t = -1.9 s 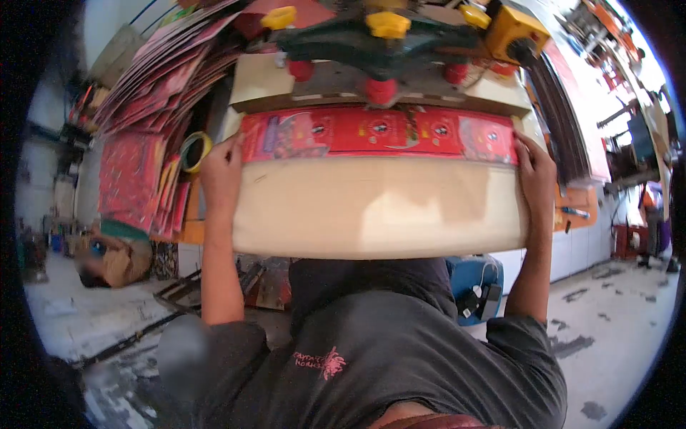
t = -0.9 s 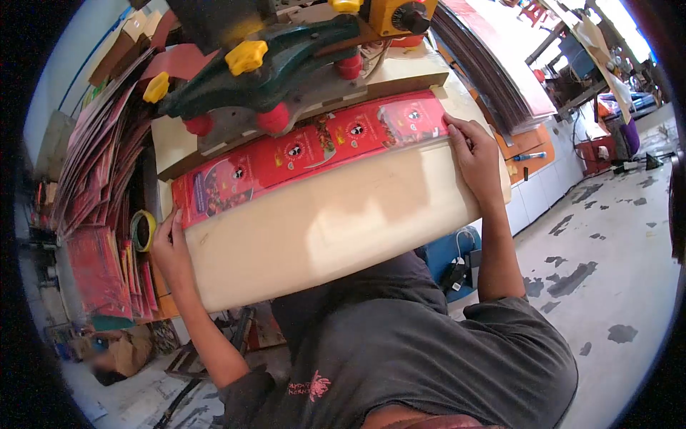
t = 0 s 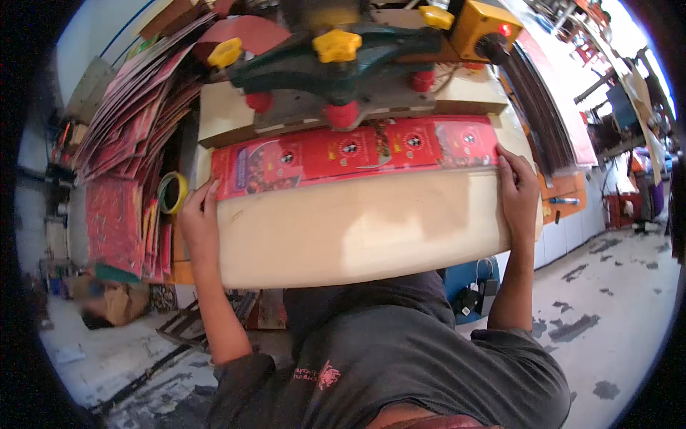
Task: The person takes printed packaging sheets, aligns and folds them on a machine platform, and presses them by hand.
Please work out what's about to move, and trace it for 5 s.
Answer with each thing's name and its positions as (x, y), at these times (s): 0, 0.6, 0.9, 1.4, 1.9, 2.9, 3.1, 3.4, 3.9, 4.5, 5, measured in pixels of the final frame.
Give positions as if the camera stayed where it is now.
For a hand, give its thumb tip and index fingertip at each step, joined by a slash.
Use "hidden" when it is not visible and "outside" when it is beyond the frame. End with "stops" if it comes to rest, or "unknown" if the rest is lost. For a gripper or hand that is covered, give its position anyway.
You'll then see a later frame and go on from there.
long red printed packaging sheet in clear plastic: (362, 151) (361, 151) (365, 148) (368, 148) (366, 147) (362, 154) (356, 167) (370, 229) (353, 292) (357, 310) (442, 261)
left hand: (212, 188)/(210, 179) (213, 187)/(212, 179) (213, 186)/(212, 179) (216, 176)/(211, 166) (223, 166)/(216, 157) (218, 172)/(206, 159) (212, 201)/(197, 182) (191, 262)/(179, 248) (372, 243)/(362, 217) (398, 256)/(386, 255) (97, 271)/(107, 271)
right hand: (504, 161)/(500, 148) (504, 161)/(501, 148) (503, 161)/(502, 148) (497, 142)/(496, 132) (490, 131)/(489, 124) (497, 131)/(506, 112) (501, 138)/(501, 124) (498, 182)/(489, 174) (437, 236)/(431, 220) (431, 275)/(425, 258) (580, 212)/(573, 195)

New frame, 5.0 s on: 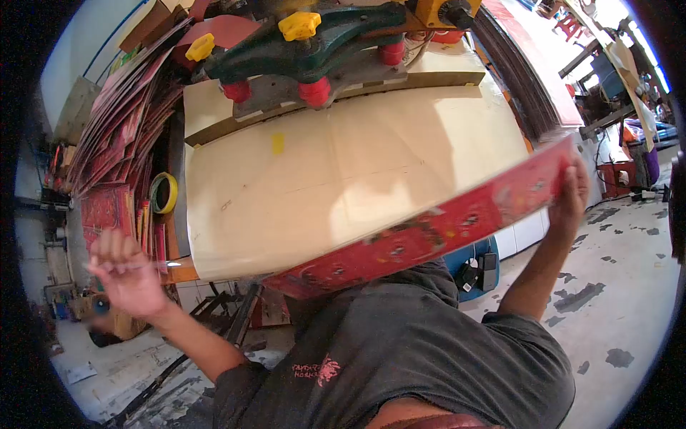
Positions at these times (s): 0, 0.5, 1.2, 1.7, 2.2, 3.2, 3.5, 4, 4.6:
long red printed packaging sheet in clear plastic: (434, 233) (503, 239) (432, 190) (342, 172) (171, 250) (321, 178) (348, 186) (359, 178) (353, 172)
left hand: (93, 269)/(103, 270) (120, 316)/(124, 316) (357, 250)/(339, 201) (285, 238)/(283, 238) (145, 272)/(135, 243) (159, 255)/(159, 238) (177, 230)/(169, 214) (175, 226)/(172, 220) (179, 222)/(176, 217)
right hand: (570, 171)/(561, 155) (613, 178)/(609, 163) (562, 73)/(538, 63) (527, 183)/(473, 139) (407, 273)/(367, 232) (511, 161)/(496, 151) (528, 156)/(524, 142) (537, 149)/(532, 140) (520, 153)/(516, 145)

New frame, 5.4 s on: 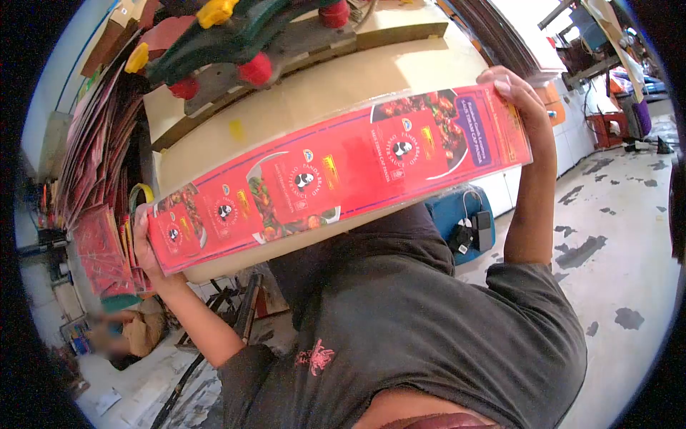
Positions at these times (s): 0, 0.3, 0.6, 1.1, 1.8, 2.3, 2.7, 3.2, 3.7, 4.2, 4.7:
long red printed packaging sheet in clear plastic: (330, 172) (336, 176) (340, 174) (307, 127) (317, 125) (307, 103) (300, 96) (302, 97) (278, 109) (277, 109) (300, 97)
left hand: (144, 215)/(153, 206) (146, 213)/(151, 208) (148, 210)/(156, 208) (132, 211)/(134, 202) (164, 213)/(167, 214) (166, 175)/(162, 164) (167, 170)/(167, 163) (166, 171)/(166, 165) (164, 171)/(165, 167) (165, 174)/(165, 166) (168, 169)/(168, 163)
right hand: (505, 85)/(481, 78) (500, 85)/(481, 83) (499, 84)/(483, 88) (503, 65)/(490, 66) (477, 93)/(477, 94) (447, 65)/(445, 54) (439, 57)/(437, 50) (440, 58)/(437, 50) (437, 53)/(435, 44) (440, 54)/(438, 46) (440, 55)/(438, 49)

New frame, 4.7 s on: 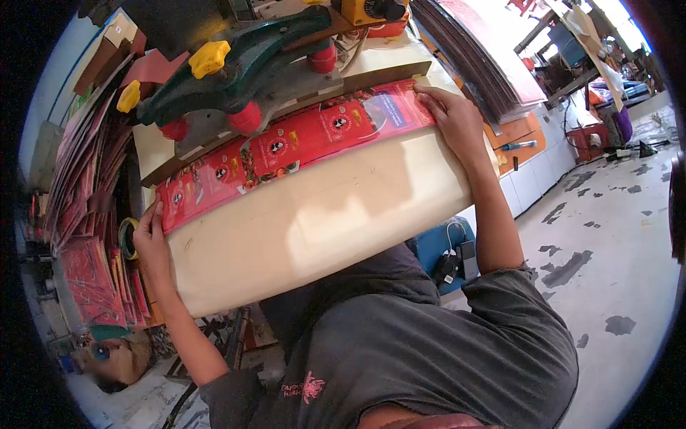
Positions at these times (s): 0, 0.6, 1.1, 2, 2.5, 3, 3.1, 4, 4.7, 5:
long red printed packaging sheet in clear plastic: (287, 143) (288, 141) (288, 141) (270, 152) (279, 149) stops
left hand: (158, 207)/(158, 200) (159, 206)/(157, 201) (158, 207)/(158, 201) (161, 230)/(159, 222) (162, 226)/(159, 219) (162, 226)/(159, 220) (162, 225)/(159, 221) (162, 225)/(159, 216) stops
right hand: (423, 97)/(421, 89) (423, 98)/(421, 89) (424, 98)/(422, 90) (436, 110)/(428, 100) (438, 111)/(431, 101) (438, 113)/(430, 99) (438, 112)/(429, 99) stops

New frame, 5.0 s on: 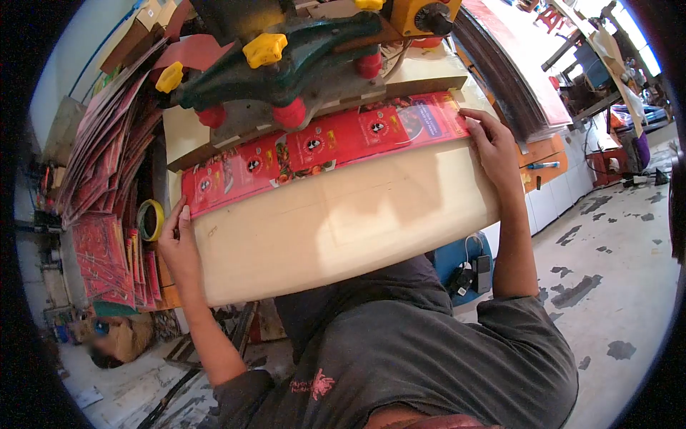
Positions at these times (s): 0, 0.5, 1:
left hand: (185, 208)/(180, 197) (186, 190)/(183, 183) (184, 192)/(181, 182)
right hand: (472, 121)/(465, 112) (459, 110)/(456, 102) (458, 110)/(456, 99)

